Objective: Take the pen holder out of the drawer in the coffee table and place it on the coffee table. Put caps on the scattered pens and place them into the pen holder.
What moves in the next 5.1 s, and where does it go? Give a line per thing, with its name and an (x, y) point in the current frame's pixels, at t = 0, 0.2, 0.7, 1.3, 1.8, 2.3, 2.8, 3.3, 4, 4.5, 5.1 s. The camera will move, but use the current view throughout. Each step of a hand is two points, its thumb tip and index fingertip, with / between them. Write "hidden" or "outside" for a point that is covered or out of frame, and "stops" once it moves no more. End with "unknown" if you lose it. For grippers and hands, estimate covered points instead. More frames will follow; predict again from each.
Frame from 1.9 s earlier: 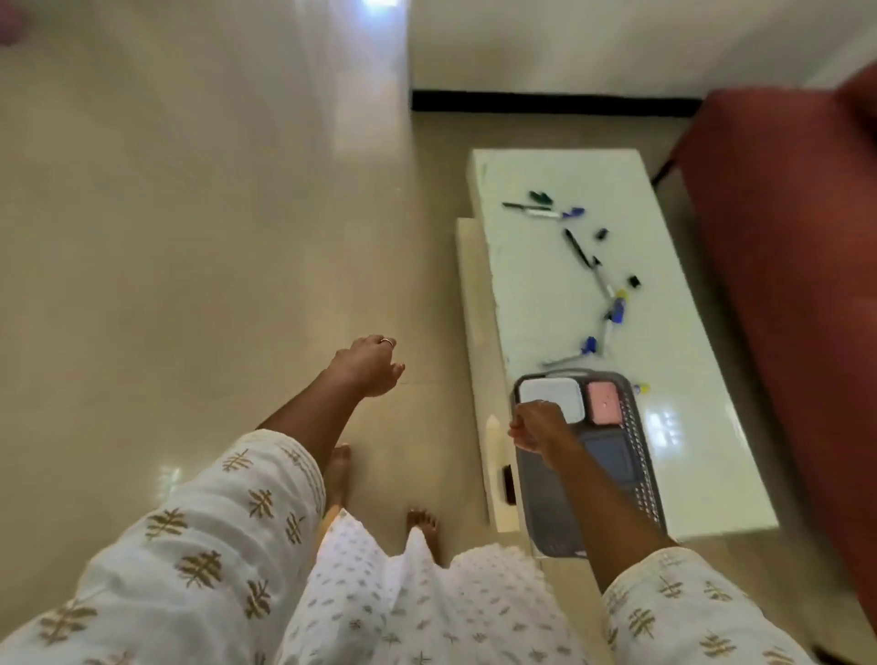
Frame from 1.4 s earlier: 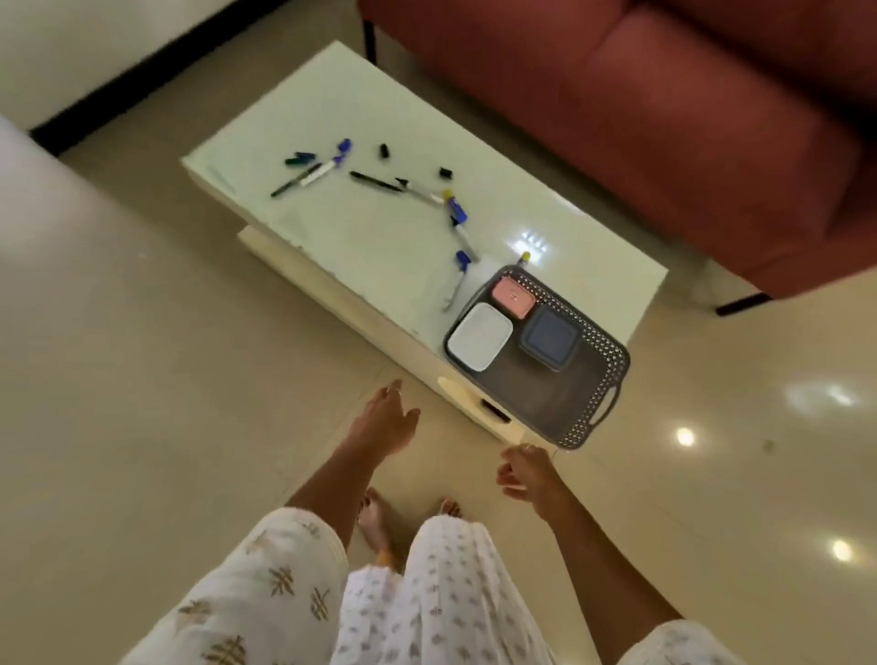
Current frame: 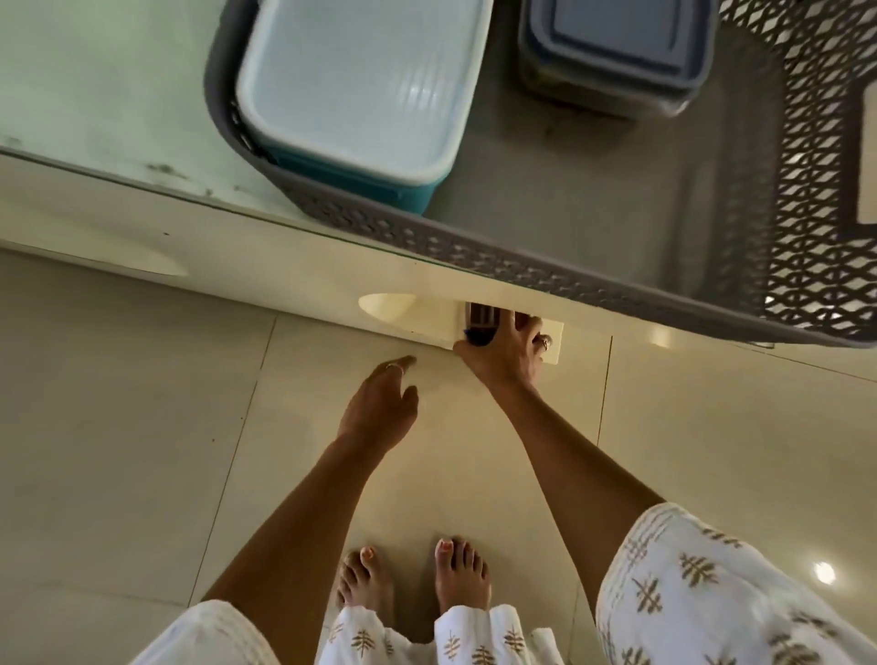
pinkish-brown pen holder: (484, 325) (480, 350) (308, 588) hidden outside outside outside outside stops
left hand: (413, 382)/(414, 350) (388, 413)/(383, 377) (130, 645)/(170, 512) unknown
right hand: (459, 344)/(498, 320) (447, 404)/(489, 363) outside/(370, 545) unknown

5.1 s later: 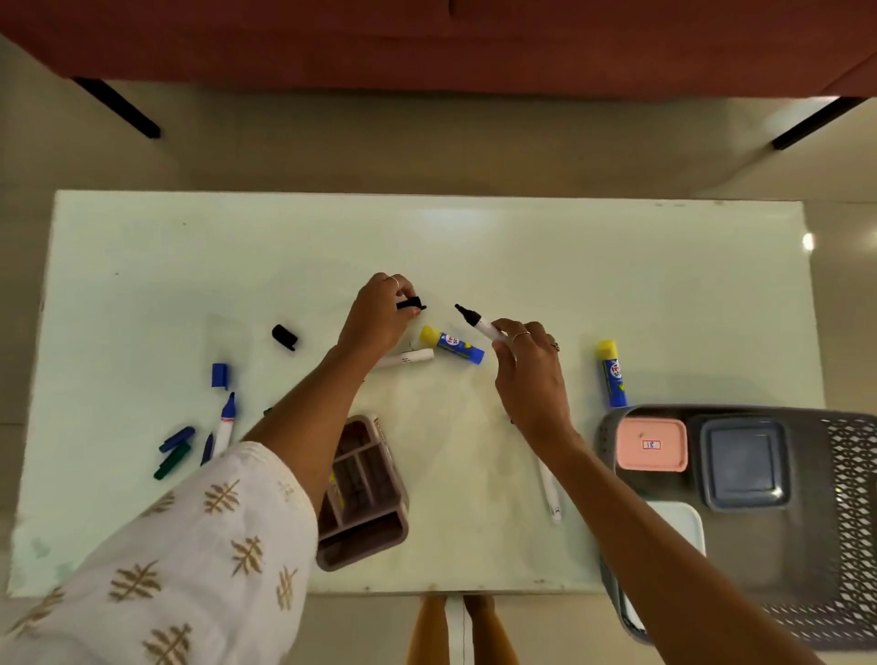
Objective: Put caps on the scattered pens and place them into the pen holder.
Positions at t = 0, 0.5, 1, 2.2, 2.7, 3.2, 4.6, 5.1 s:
white marker with black tip: (489, 330) (469, 424) (466, 502) (383, 547) (419, 516) (393, 513) (361, 431) (349, 436)
black marker cap: (410, 303) (396, 411) (409, 504) (343, 537) (430, 493) (410, 507) (373, 419) (361, 429)
left hand: (414, 306)/(411, 299) (404, 416)/(413, 400) (392, 502)/(412, 483) (320, 500)/(355, 524) (196, 540)/(231, 519) (225, 539)/(258, 530) (202, 549)/(239, 537) (199, 529)/(237, 518)
right hand: (504, 341)/(497, 320) (487, 442)/(474, 413) (475, 522)/(459, 490) (370, 582)/(369, 545) (406, 530)/(423, 517) (385, 527)/(379, 510) (352, 433)/(363, 421) (392, 368)/(385, 362)

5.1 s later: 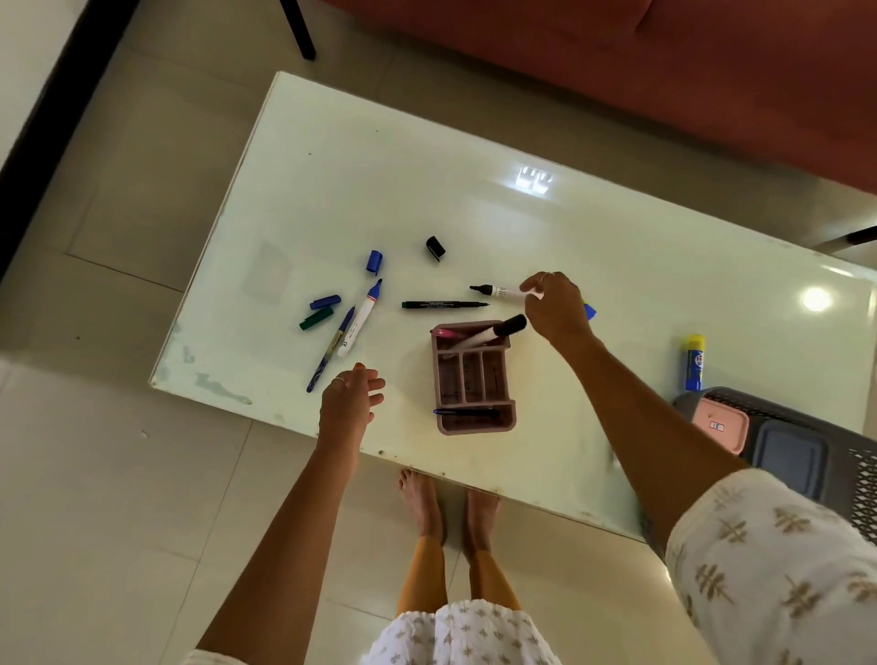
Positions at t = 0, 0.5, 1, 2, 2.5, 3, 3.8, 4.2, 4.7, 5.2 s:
white marker with black tip: (507, 293) (510, 298) (516, 284) (532, 379) (508, 408) (485, 403) (479, 322) (471, 335) (490, 335) (490, 333)
black marker cap: (436, 248) (436, 248) (435, 242) (492, 328) (488, 389) (469, 387) (500, 312) (483, 331) (511, 331) (507, 327)
left hand: (356, 368)/(375, 374) (406, 286)/(403, 290) (443, 242)/(425, 233) (498, 323)/(498, 308) (480, 363)/(489, 365) (462, 356)/(467, 359) (349, 401)/(372, 400) (350, 398)/(373, 399) (367, 402)/(387, 403) (410, 397)/(425, 398)
right hand: (534, 295)/(522, 291) (527, 302)/(525, 290) (527, 288)/(526, 278) (543, 397)/(541, 383) (517, 421)/(519, 400) (490, 409)/(490, 393) (473, 330)/(465, 321) (463, 342)/(450, 333) (508, 334)/(492, 329) (614, 381)/(617, 365)

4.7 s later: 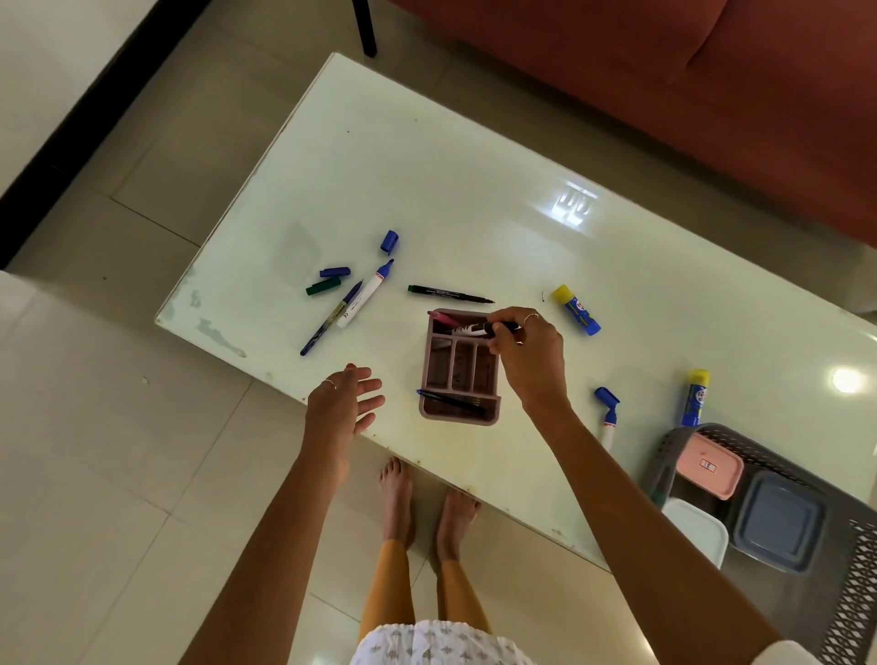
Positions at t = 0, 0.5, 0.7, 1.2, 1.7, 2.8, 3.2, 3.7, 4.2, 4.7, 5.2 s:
white marker with blue tip: (607, 431) (607, 431) (607, 431) (634, 450) (645, 467) (620, 430) (566, 428) (510, 486) (480, 445) (476, 409) (438, 406)
blue marker cap: (606, 396) (606, 396) (606, 396) (606, 396) (610, 403) (560, 380) (531, 404) (487, 470) (455, 416) (480, 403) (418, 405)
left hand: (352, 367)/(372, 374) (393, 368)/(409, 373) (408, 374)/(426, 379) (551, 387)/(561, 391) (612, 386)/(587, 375) (561, 346)/(574, 381) (535, 362)/(521, 400) (481, 426)/(476, 457) (410, 375)/(423, 398) (361, 423)/(379, 438) (349, 394)/(369, 409)
right hand: (503, 326)/(488, 318) (604, 395)/(610, 381) (602, 443)/(622, 427) (606, 469)/(621, 444) (614, 486)/(630, 462) (603, 437)/(603, 421) (559, 437)/(567, 426) (502, 491)/(505, 472) (468, 446)/(474, 437) (476, 410)/(471, 393) (431, 409)/(434, 384)

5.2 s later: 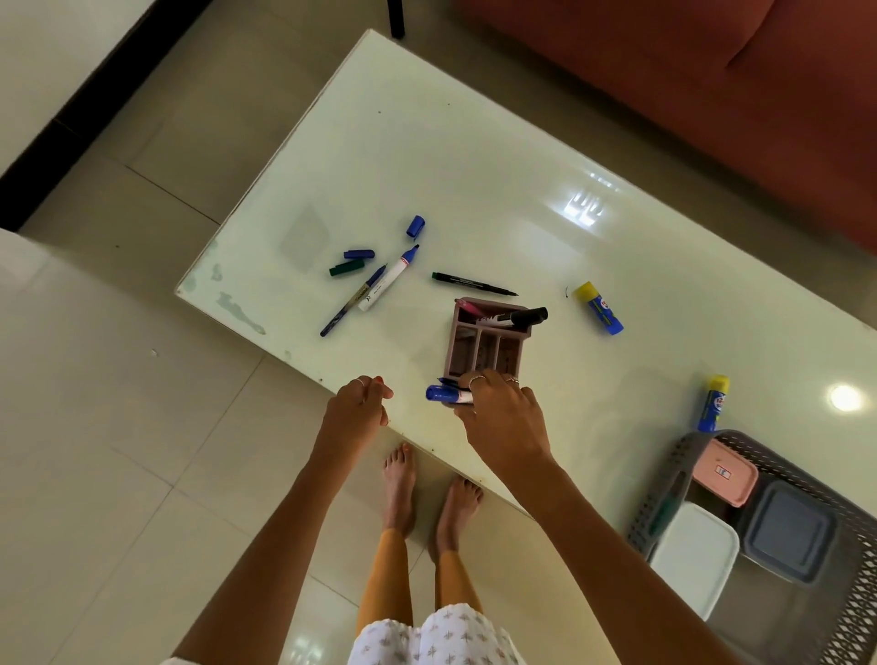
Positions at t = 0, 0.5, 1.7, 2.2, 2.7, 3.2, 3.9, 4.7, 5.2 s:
white marker with blue tip: (388, 278) (388, 278) (449, 288) (484, 333) (491, 366) (522, 371) (520, 418) (517, 404) (467, 403)
blue marker cap: (415, 226) (415, 226) hidden (430, 266) (468, 311) (505, 340) (519, 389) (521, 402) (444, 400)
left hand: (373, 379)/(391, 395) (326, 328)/(346, 344) (426, 237)/(422, 222) (425, 255)/(431, 248) (459, 296)/(465, 283) (496, 316)/(507, 316) (484, 363)/(483, 355) (395, 388)/(398, 380) (380, 388)/(385, 381)
right hand: (456, 399)/(459, 374) (375, 290)/(379, 282) (440, 277)/(442, 294) (484, 319)/(486, 335) (486, 376)/(493, 389) (525, 373)/(524, 374) (517, 425)/(505, 432) (522, 411)/(508, 394) (483, 402)/(474, 386)

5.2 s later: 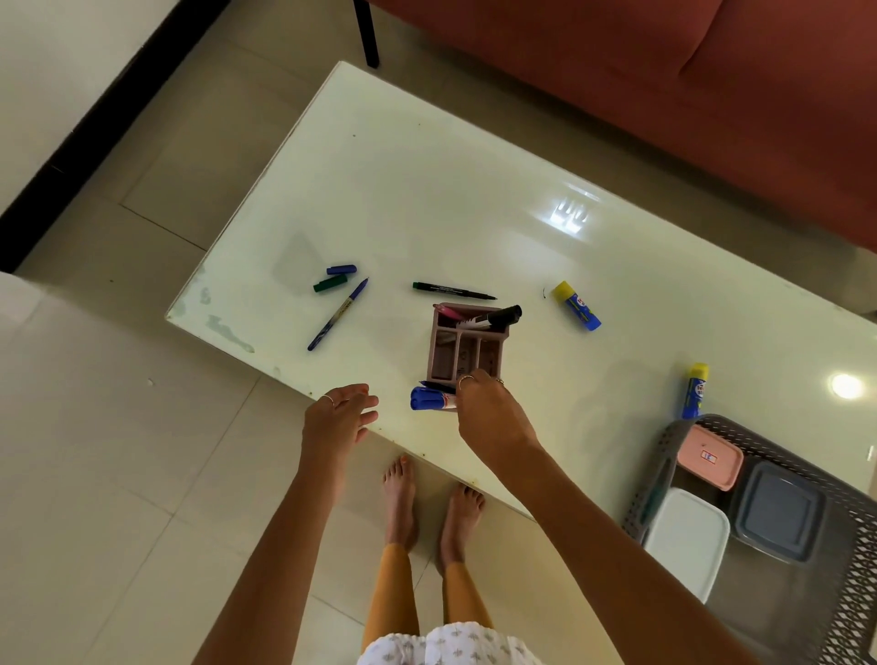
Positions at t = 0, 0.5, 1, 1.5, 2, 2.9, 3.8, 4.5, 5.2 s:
thin blue pen: (338, 314) (338, 314) (338, 314) (348, 316) (360, 321) (358, 295) (410, 365) (483, 345) (450, 339)
slim blue pen cap: (341, 269) (341, 269) (341, 269) (341, 269) (352, 265) (365, 237) (403, 337) (502, 337) (446, 331)
left hand: (364, 394)/(369, 387) (319, 371)/(330, 368) (242, 274)/(256, 275) (284, 250)/(292, 249) (356, 262)/(347, 256) (363, 228)/(374, 230) (402, 329)/(411, 320) (351, 332)/(359, 336) (327, 342)/(339, 353)
right hand: (465, 401)/(456, 386) (437, 357)/(425, 368) (336, 295)/(342, 309) (341, 304)/(345, 311) (359, 312)/(353, 324) (344, 291)/(352, 308) (408, 362)/(415, 364) (476, 346)/(470, 352) (455, 344)/(456, 336)

